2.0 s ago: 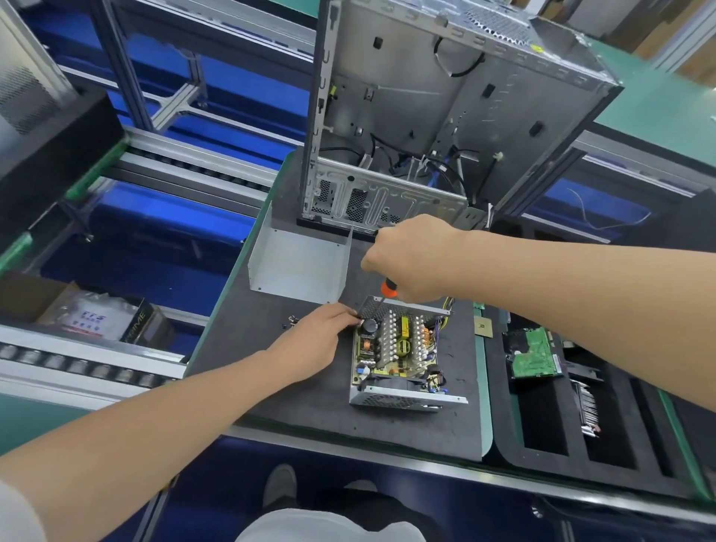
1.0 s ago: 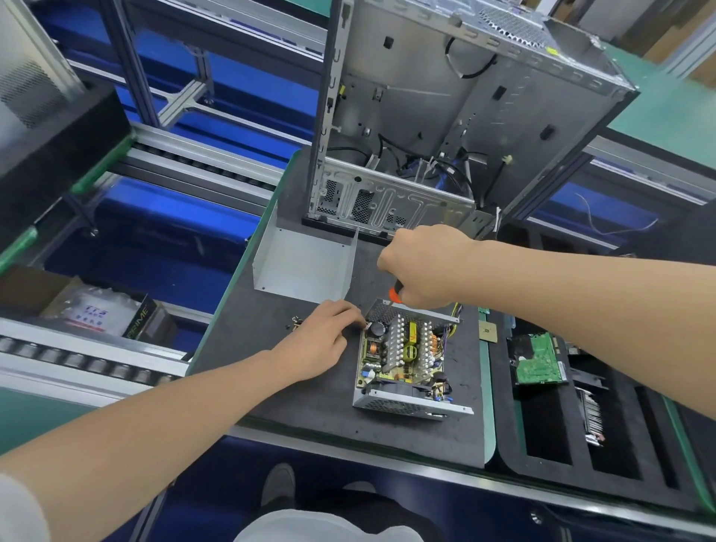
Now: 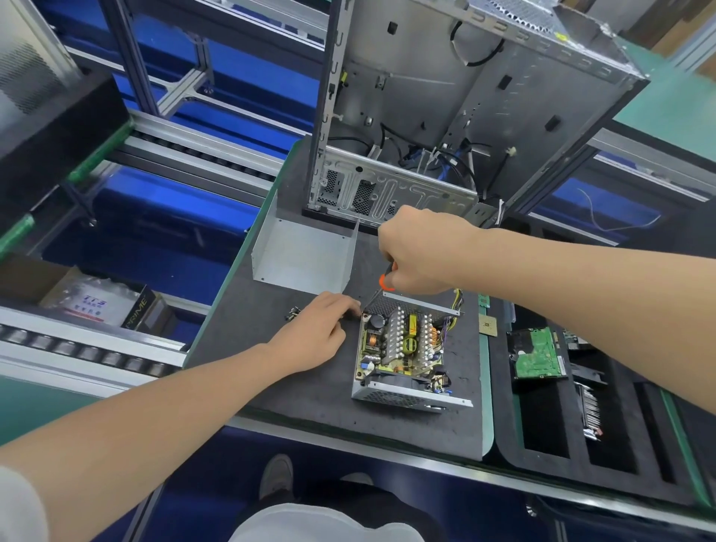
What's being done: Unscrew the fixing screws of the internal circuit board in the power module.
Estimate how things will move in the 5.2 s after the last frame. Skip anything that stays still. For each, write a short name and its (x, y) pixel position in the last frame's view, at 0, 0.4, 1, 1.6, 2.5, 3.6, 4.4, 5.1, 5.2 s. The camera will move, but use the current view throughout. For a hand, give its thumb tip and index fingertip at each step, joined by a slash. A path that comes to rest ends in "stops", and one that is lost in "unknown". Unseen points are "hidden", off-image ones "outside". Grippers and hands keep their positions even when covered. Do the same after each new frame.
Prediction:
orange and black screwdriver: (387, 282) (380, 328) (380, 346) (385, 345) (379, 350) (402, 366) hidden hidden (394, 345)
left hand: (334, 325)/(355, 316) (342, 338)/(358, 338) (343, 347)/(356, 354) (341, 348)/(356, 356) (373, 357)/(388, 352) (390, 366)/(400, 345) (395, 373)/(406, 366) (392, 371)/(401, 357) (394, 367)/(394, 351)
right hand: (391, 267)/(410, 257) (376, 318)/(395, 314) (383, 336)/(395, 336) (389, 335)/(405, 338) (366, 322)/(412, 330) (403, 349)/(389, 360) (401, 351)/(381, 358) (400, 356)/(381, 356) (377, 361)/(388, 334)

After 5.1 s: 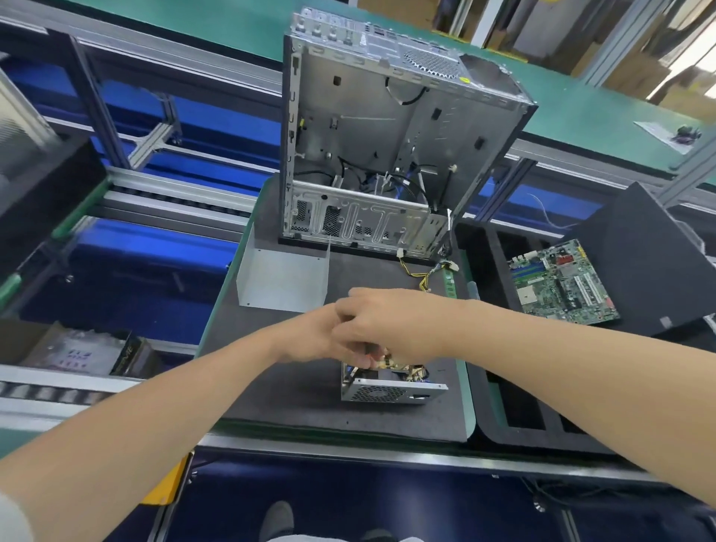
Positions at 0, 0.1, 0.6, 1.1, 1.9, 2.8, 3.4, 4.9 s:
orange and black screwdriver: hidden (368, 339) (367, 342) (367, 345) (366, 333) (366, 303) (481, 291) (479, 305)
left hand: (371, 364)/(377, 351) (372, 360)/(371, 348) (366, 364)/(376, 354) (356, 363)/(369, 346) (343, 378)/(342, 368) (288, 341)/(288, 344) (414, 298)/(418, 297) (416, 295)/(407, 296)
right hand: (374, 348)/(358, 350) (354, 353)/(362, 331) (377, 344)/(370, 349) (372, 337)/(368, 335) (379, 322)/(364, 328) (374, 297)/(362, 296) (484, 276)/(485, 273) (483, 295)/(485, 290)

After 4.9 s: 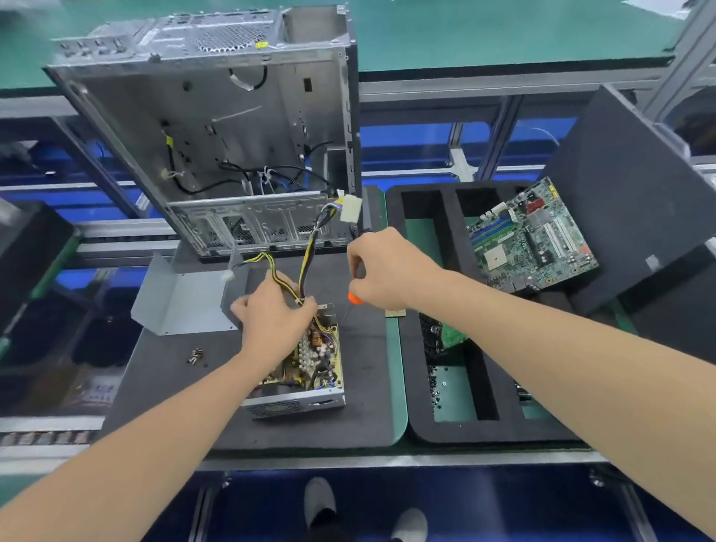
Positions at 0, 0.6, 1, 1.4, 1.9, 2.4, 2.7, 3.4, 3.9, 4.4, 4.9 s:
orange and black screwdriver: (356, 296) (339, 295) (341, 294) (351, 271) (354, 273) (352, 276) (352, 276) (346, 276) (333, 292) (328, 281) (324, 271)
yellow and black power supply wire bundle: (302, 274) (274, 272) (268, 279) (250, 267) (246, 288) (247, 289) (247, 289) (246, 287) (250, 290) (241, 285) (241, 288)
left hand: (307, 294)/(295, 298) (296, 302)/(295, 296) (302, 305)/(262, 293) (315, 295)/(332, 278) (328, 306)/(345, 304) (329, 305)/(344, 301) (329, 306)/(344, 301) (329, 307)/(340, 304) (338, 307)/(342, 300) (332, 297)/(342, 292) (336, 307)/(341, 291)
right hand: (359, 284)/(360, 278) (341, 282)/(343, 275) (343, 288)/(345, 273) (334, 269)/(352, 266) (341, 272)/(360, 271) (337, 277)/(357, 273) (337, 277)/(355, 272) (331, 282)/(348, 274) (309, 254)/(351, 276) (344, 287)/(341, 295) (319, 282)/(321, 280)

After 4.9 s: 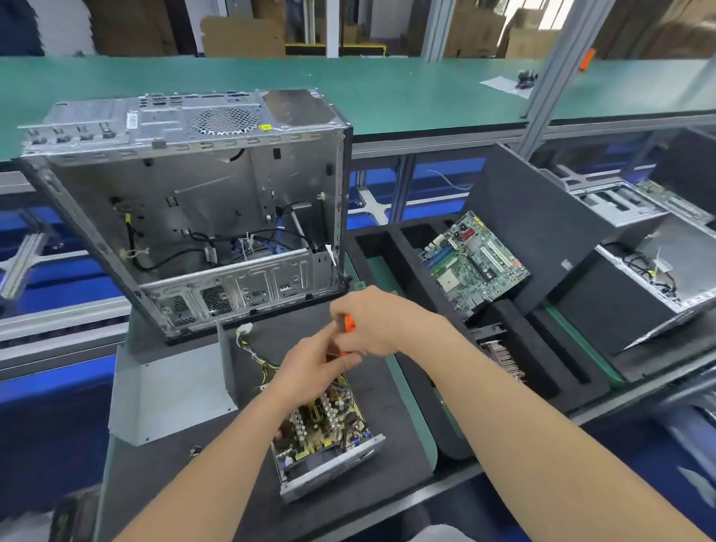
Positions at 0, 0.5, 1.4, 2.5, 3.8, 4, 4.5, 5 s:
orange and black screwdriver: (348, 324) (345, 334) hidden hidden hidden (338, 329) (341, 336) (343, 343)
left hand: (360, 355)/(358, 339) (365, 352)/(353, 340) (358, 351)/(355, 343) (362, 349)/(358, 339) (358, 349)/(352, 353) (356, 351)/(353, 349) (356, 347)/(352, 348) (361, 346)/(359, 341)
right hand: (345, 335)/(348, 332) (323, 313)/(359, 321) (357, 328)/(352, 338) (339, 333)/(350, 322) (360, 334)/(352, 341) (340, 343)/(342, 331) (356, 335)/(347, 337) (309, 311)/(347, 307)

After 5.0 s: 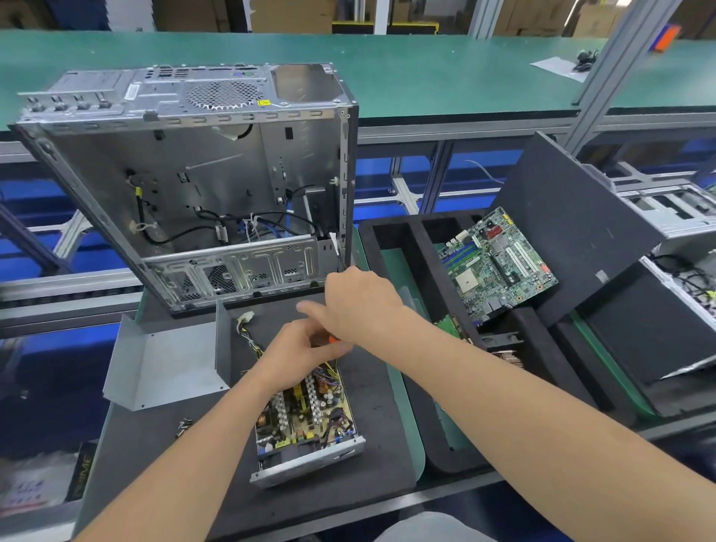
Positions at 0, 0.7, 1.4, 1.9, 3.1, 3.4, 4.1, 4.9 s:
orange and black screwdriver: (332, 338) (350, 325) (374, 305) (341, 344) (375, 392) (382, 385) (372, 390) (363, 391)
yellow and black power supply wire bundle: (254, 345) (252, 342) (255, 346) (272, 348) stops
left hand: (351, 342)/(351, 336) (321, 356)/(349, 334) (347, 354)/(349, 353) (192, 399)/(200, 394) (355, 400)/(371, 398) (322, 411)/(352, 409) (334, 405)/(359, 410) (347, 413)/(349, 429)
right hand: (299, 301)/(340, 300) (355, 327)/(349, 325) (375, 306)/(371, 301) (341, 342)/(336, 337) (363, 378)/(371, 372) (379, 370)/(381, 366) (349, 373)/(365, 370) (344, 399)/(338, 384)

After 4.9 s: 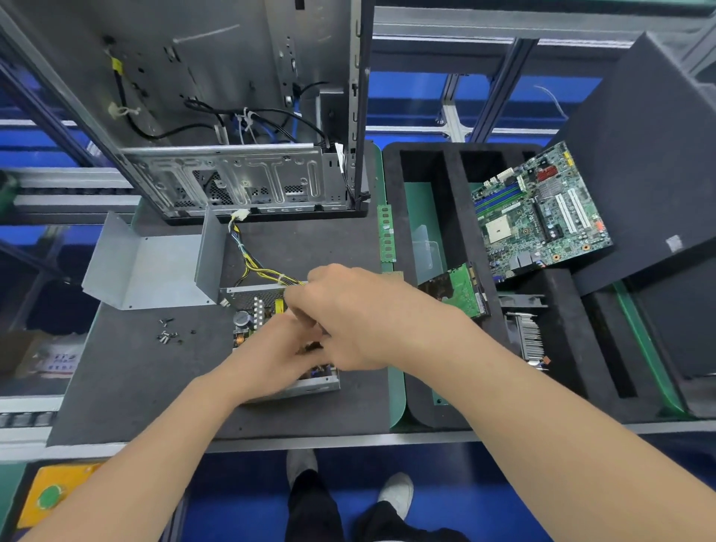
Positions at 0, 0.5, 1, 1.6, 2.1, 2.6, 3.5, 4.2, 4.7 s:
orange and black screwdriver: (337, 330) (330, 329) (334, 337) (324, 326) (335, 329) (329, 324) (318, 319) (326, 319) (333, 341)
left hand: (325, 349)/(322, 366) (329, 348)/(342, 336) (343, 351)/(339, 332) (329, 341)/(335, 330) (334, 339)/(336, 326) (343, 347)/(345, 313) (335, 348)/(331, 328) (336, 349)/(335, 332) (344, 353)/(343, 319)
right hand: (315, 334)/(309, 318) (343, 324)/(331, 323) (299, 284)/(346, 294) (313, 337)/(308, 320) (345, 319)/(315, 328) (328, 295)/(331, 289) (325, 323)/(312, 319) (331, 331)/(317, 324) (302, 300)/(344, 311)

